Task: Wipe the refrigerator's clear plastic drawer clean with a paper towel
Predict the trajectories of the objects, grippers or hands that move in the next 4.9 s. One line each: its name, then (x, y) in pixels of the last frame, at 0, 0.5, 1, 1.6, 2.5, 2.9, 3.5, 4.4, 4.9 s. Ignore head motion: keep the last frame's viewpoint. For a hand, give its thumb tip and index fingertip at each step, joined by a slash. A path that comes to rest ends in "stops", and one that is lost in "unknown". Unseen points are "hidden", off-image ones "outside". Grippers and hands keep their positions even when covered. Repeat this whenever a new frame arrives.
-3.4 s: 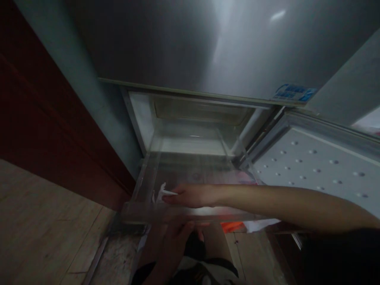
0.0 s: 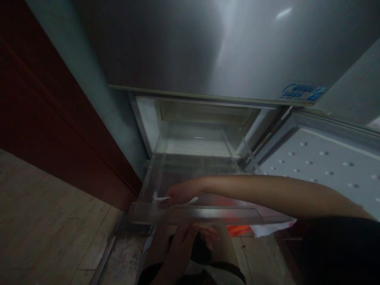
white paper towel: (173, 199) (226, 197) (191, 197) (179, 198) (196, 206) (178, 209) (234, 205) (210, 199) (230, 199)
right hand: (160, 207)/(167, 218) (224, 201)/(232, 207) (187, 196)/(201, 207) (182, 204)/(191, 214) (203, 215)/(200, 217) (191, 220)/(180, 209) (233, 209)/(230, 213) (209, 204)/(217, 218) (225, 199)/(234, 213)

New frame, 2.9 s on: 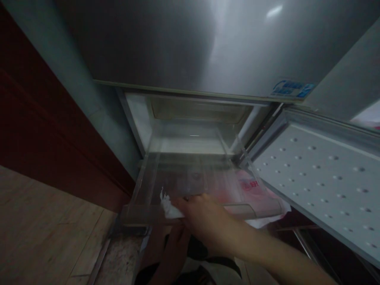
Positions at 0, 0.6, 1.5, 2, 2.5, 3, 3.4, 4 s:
white paper towel: (173, 208) (229, 201) (204, 197) (225, 196) (171, 200) (203, 197) (215, 197) (173, 199)
right hand: (186, 219)/(174, 208) (228, 206)/(225, 209) (204, 202)/(212, 215) (219, 196)/(229, 209) (159, 205)/(168, 217) (202, 203)/(206, 212) (206, 198)/(210, 203) (151, 208)/(157, 218)

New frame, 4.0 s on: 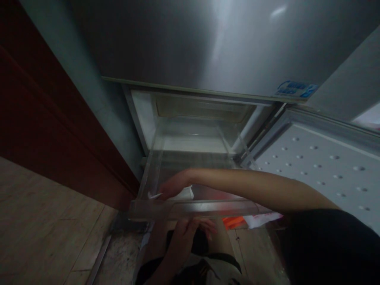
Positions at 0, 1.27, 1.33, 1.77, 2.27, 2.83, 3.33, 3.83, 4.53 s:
white paper towel: (176, 195) (183, 196) (177, 195) (200, 194) (190, 193) (176, 192) (240, 192) (184, 198) (255, 192)
left hand: (202, 208)/(217, 230) (200, 210)/(216, 230) (200, 210)/(215, 231) (198, 211)/(214, 234) (199, 212)/(211, 236) (197, 211)/(211, 236) (198, 212)/(214, 240) (197, 213)/(212, 236) (199, 212)/(212, 237)
right hand: (156, 203)/(161, 213) (166, 201)/(175, 208) (160, 202)/(167, 210) (194, 196)/(199, 207) unknown

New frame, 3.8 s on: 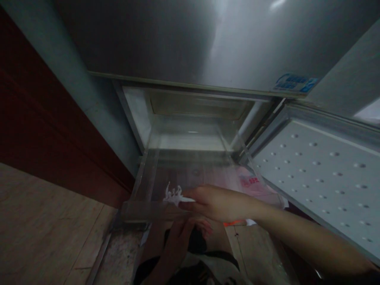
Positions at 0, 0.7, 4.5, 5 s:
white paper towel: (178, 199) (253, 191) (287, 207) (270, 208)
clear plastic refrigerator drawer: (191, 171) (192, 172) hidden (202, 174)
right hand: (179, 206)/(181, 217) (254, 194)/(250, 205) (307, 208)/(286, 196) (285, 208)/(268, 199)

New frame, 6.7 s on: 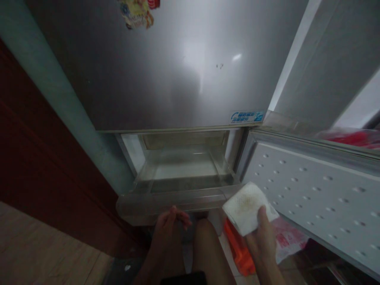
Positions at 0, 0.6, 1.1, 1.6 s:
white paper towel: (249, 207) (237, 194) (211, 202) (162, 213)
clear plastic refrigerator drawer: (181, 184) (181, 175) (183, 167) (183, 167)
left hand: (177, 204)/(187, 218) (182, 184)/(190, 194) (179, 196)/(188, 199) (154, 215)/(162, 214)
right hand: (260, 205)/(253, 199) (253, 193)/(242, 186) (220, 202)/(218, 194) (185, 219)/(182, 215)

